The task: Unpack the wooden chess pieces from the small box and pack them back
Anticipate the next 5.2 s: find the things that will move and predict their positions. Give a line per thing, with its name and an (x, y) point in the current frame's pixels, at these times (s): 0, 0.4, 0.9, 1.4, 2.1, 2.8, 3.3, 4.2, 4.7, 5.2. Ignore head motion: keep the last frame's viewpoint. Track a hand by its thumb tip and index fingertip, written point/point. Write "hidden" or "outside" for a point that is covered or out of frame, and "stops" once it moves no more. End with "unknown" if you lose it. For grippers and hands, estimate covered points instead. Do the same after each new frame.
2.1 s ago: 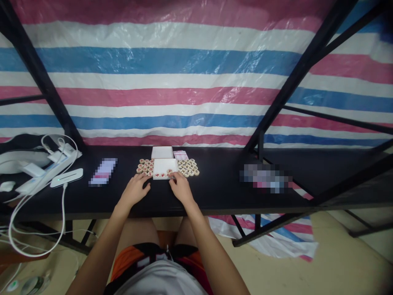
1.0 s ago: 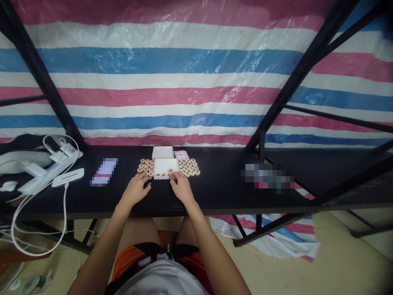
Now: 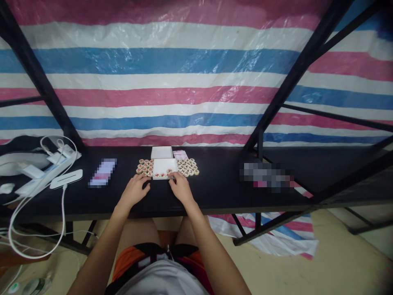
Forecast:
round wooden chess piece with red character: (170, 171) (170, 171) (170, 171) (167, 171) (165, 171) (163, 183) (155, 187) (137, 174) stops
left hand: (149, 184)/(151, 180) (149, 184)/(151, 180) (149, 184)/(151, 181) (149, 184)/(152, 181) (149, 184)/(151, 181) (159, 188)/(163, 184) (154, 190)/(155, 190) (138, 179)/(139, 176) (155, 186)/(159, 185) (155, 187)/(159, 187)
right hand: (172, 179)/(168, 177) (172, 179)/(168, 177) (172, 179)/(167, 177) (167, 168)/(165, 165) (165, 170)/(164, 168) (165, 187)/(162, 182) (171, 184)/(165, 182) (170, 184)/(165, 183) (166, 170)/(161, 169) (157, 176)/(154, 175)

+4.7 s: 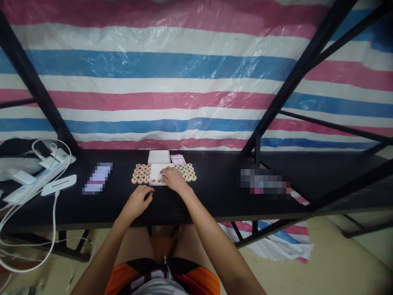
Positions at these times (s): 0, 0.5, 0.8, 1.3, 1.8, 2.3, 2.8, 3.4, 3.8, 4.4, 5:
round wooden chess piece with red character: (154, 180) (154, 179) (153, 179) (152, 178) (161, 185) (159, 193) (158, 195) (128, 180) (128, 171) hidden hidden
left hand: (152, 193)/(156, 192) (152, 194)/(156, 194) (151, 194)/(156, 194) (151, 195)/(155, 192) (154, 195)/(159, 193) (157, 200)/(162, 191) (159, 199)/(158, 201) (128, 181)/(129, 178) (128, 170)/(129, 168) (147, 169)/(148, 169) (156, 178)/(158, 174)
right hand: (163, 176)/(159, 175) (154, 182)/(151, 181) (154, 182)/(151, 180) (151, 182)/(149, 179) (166, 189)/(160, 184) (164, 195)/(159, 190) (162, 196)/(158, 195) (167, 191)/(164, 189) (168, 191)/(163, 190) (168, 191)/(164, 191) (169, 190)/(164, 186)

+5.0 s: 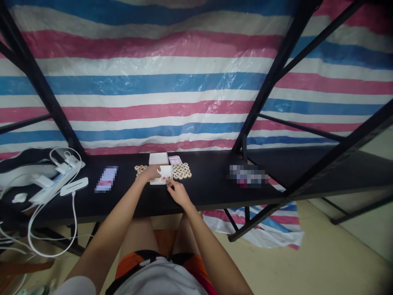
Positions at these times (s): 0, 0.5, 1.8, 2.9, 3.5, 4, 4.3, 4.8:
round wooden chess piece with red character: (160, 175) (121, 177) hidden hidden hidden hidden hidden hidden
round wooden chess piece with red character: (164, 178) (164, 178) (164, 177) (130, 178) (134, 176) (137, 174) (137, 175) hidden
left hand: (158, 176)/(159, 172) (126, 176)/(126, 176) (166, 177)/(166, 178) (136, 176)/(136, 177) (136, 177)/(137, 175) (139, 179)/(139, 174) (139, 180)/(140, 174) (143, 181)/(142, 173)

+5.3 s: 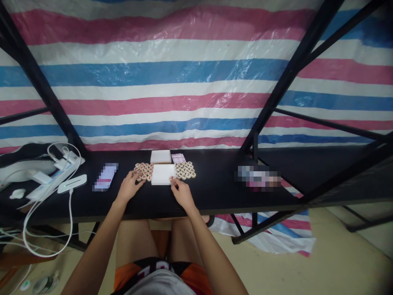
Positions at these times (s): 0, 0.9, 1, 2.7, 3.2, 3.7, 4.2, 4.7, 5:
round wooden chess piece with red character: (171, 178) (172, 178) (173, 178) (123, 186) (126, 183) (132, 177) (134, 176) stops
left hand: (144, 180)/(142, 175) (168, 180)/(169, 179) (168, 180)/(170, 178) (122, 189)/(119, 187) (127, 187)/(122, 185) (131, 182)/(130, 180) (136, 180)/(135, 176) stops

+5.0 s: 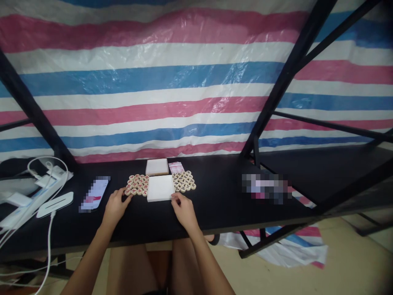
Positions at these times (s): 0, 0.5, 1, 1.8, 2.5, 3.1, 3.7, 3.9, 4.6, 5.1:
left hand: (131, 195)/(127, 190) (137, 201)/(138, 199) (140, 204)/(142, 196) (134, 199)/(134, 203) (144, 233)/(143, 218) (118, 211)/(129, 210) (154, 217)/(153, 214) (154, 214)/(151, 215) (157, 216)/(160, 212) (153, 212)/(155, 204)
right hand: (174, 199)/(170, 197) (173, 199)/(169, 198) (174, 200)/(169, 198) (173, 199)/(169, 197) (173, 214)/(173, 206) (200, 204)/(193, 205) (180, 204)/(177, 201) (173, 226)/(167, 223) (174, 205)/(170, 204) (176, 203)/(173, 195)

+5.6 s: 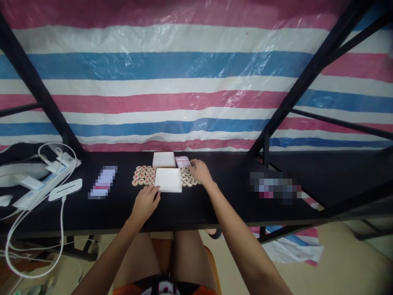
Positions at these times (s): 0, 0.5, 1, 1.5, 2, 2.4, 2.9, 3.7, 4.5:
round wooden chess piece with black character: (192, 168) (197, 167) (199, 166) (194, 165) (175, 170) (174, 173) (176, 173) (172, 173) hidden
round wooden chess piece with black character: (200, 181) (200, 181) (200, 181) (200, 181) (200, 181) (200, 181) (200, 181) (200, 181) (169, 181)
right hand: (191, 166)/(189, 163) (200, 165)/(195, 164) (201, 165)/(199, 166) (195, 165)/(194, 164) (177, 171)/(173, 169) (177, 175)/(173, 175) (178, 174)/(175, 176) (204, 182)/(199, 178) (170, 179)/(169, 176)

